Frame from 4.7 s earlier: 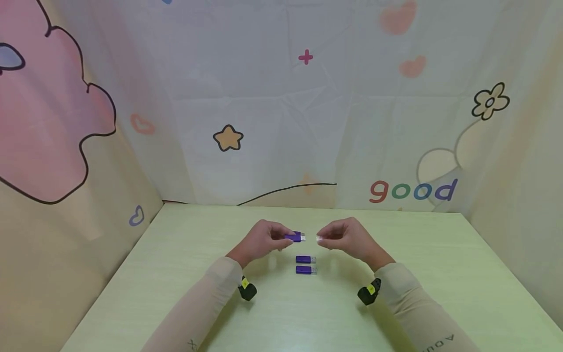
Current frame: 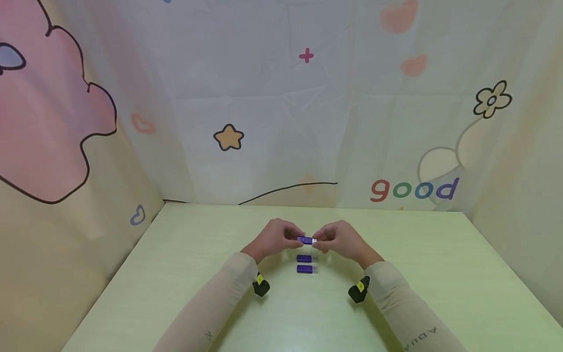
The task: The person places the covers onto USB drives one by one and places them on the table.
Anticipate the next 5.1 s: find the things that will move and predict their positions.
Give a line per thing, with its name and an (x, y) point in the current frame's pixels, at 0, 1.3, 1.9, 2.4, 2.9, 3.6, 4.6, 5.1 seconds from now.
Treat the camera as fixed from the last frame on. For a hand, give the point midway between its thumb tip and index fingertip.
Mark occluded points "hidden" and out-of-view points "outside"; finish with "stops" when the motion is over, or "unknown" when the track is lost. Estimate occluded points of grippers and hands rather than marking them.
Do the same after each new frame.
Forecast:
left hand: (304, 237) (303, 247) (302, 246) (298, 232) (298, 228) (298, 230) (293, 234) (293, 234)
right hand: (313, 239) (311, 246) (311, 246) (315, 234) (324, 231) (327, 234) stops

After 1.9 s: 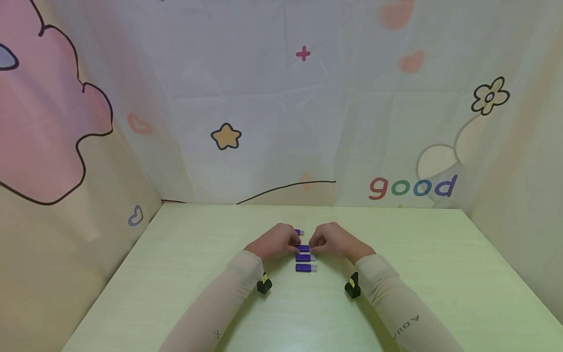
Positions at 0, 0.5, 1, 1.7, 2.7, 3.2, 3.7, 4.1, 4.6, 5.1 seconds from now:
clear USB cover: hidden hidden (326, 232) (327, 232) (328, 234) (330, 235) (329, 236) (322, 238) (318, 240) (317, 241)
left hand: (301, 244) (297, 231) (296, 227) (296, 229) (291, 233) (291, 233) (291, 232) (294, 233) (297, 236) (300, 239)
right hand: (310, 245) (313, 232) (323, 230) (326, 232) (327, 236) (328, 234) (327, 236) (320, 237) stops

